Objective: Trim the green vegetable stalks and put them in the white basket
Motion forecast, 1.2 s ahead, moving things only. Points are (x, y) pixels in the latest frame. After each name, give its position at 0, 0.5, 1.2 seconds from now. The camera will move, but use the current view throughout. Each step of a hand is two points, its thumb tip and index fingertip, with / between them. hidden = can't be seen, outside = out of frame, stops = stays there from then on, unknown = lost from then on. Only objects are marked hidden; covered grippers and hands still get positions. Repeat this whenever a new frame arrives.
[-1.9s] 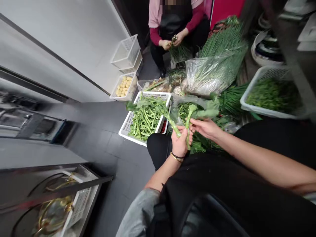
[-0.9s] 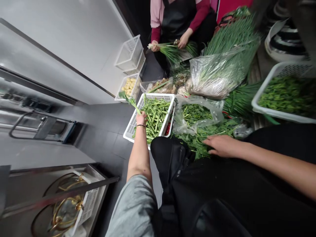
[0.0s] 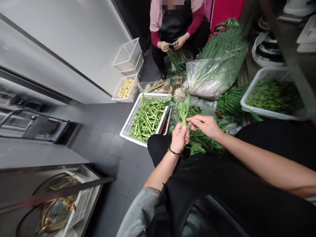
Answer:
green stalk with floret: (184, 115) (180, 122) (179, 128)
left hand: (185, 124)/(186, 128) (179, 125)/(184, 131) (175, 125)/(183, 130)
right hand: (189, 118)/(187, 120) (191, 135)/(187, 132) (214, 146)/(212, 144)

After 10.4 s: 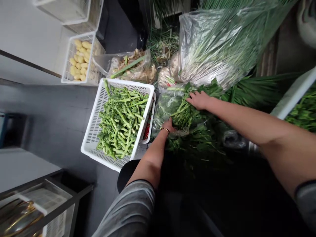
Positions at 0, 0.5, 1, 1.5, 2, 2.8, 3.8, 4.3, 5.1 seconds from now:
bunch of leafy green stalks: (185, 112) (190, 109) (189, 111) (189, 106) (183, 103) (162, 167) outside (133, 212) (148, 227)
small bunch of leafy green stalks: hidden hidden hidden hidden hidden (217, 169) hidden (242, 152) hidden
left hand: (178, 131)/(172, 118) (174, 118)/(172, 117) (176, 139)/(176, 139) (186, 120)/(182, 113) (184, 115)/(183, 117) (174, 172)/(176, 164) outside (144, 222)/(153, 213) outside/(169, 225)
right hand: (194, 103)/(187, 99) (187, 125)/(193, 124) (183, 130)/(185, 129) (188, 121)/(190, 122) (184, 119)/(183, 120) (201, 195)/(194, 168) unknown

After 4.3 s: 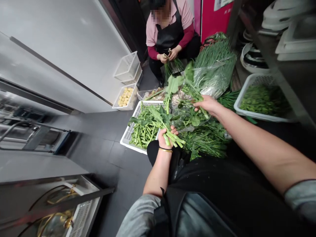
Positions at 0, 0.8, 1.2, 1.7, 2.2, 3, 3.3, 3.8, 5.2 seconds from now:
bunch of leafy green stalks: (162, 124) (168, 120) (168, 127) (163, 128) (172, 129) (168, 133) (163, 130) (167, 130) (165, 132)
small bunch of leafy green stalks: (195, 95) (185, 89) (187, 118) (190, 113) hidden hidden hidden hidden hidden
left hand: (166, 128)/(169, 129) (172, 135)/(176, 129) (173, 135)/(175, 131) (173, 137)/(176, 132) (183, 137)/(179, 132) (175, 142)/(177, 134) (168, 137)/(169, 129) (171, 139)/(174, 130) (172, 136)/(174, 132)
right hand: (192, 105)/(195, 101) (179, 107)/(183, 104) (183, 124)/(187, 124) (184, 120)/(184, 121) (176, 129)/(176, 130) (179, 116)/(185, 122) (181, 126)/(182, 129) (184, 112)/(177, 119) (185, 126)/(184, 128)

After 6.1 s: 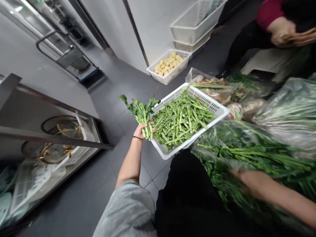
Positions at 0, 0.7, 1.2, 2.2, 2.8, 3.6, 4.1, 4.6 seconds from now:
bunch of leafy green stalks: (142, 117) (143, 125) (143, 126) (199, 130) (256, 197) (239, 195) (260, 215) (245, 209)
left hand: (148, 124)/(150, 120) (151, 132)/(151, 128) (151, 132)/(150, 128) (200, 154)/(208, 150) (256, 227)/(272, 224) (243, 214)/(258, 203) outside outside/(264, 226)

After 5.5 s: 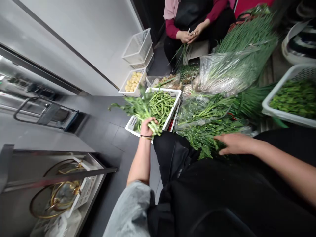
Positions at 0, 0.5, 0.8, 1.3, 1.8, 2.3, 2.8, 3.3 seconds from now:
bunch of leafy green stalks: (143, 112) (190, 121) (180, 119) (186, 121) (186, 124) (185, 128) (185, 127) (190, 131)
left hand: (154, 117)/(155, 120) (203, 134)/(201, 131) (192, 129)/(193, 129) (200, 134)/(196, 129) unknown
right hand: (217, 150)/(211, 139) (203, 117)/(205, 125) (209, 133)/(208, 132) (197, 126)/(198, 128) (201, 133)/(204, 135) (204, 112)/(200, 117) (205, 109)/(208, 115) (218, 137)/(208, 124)

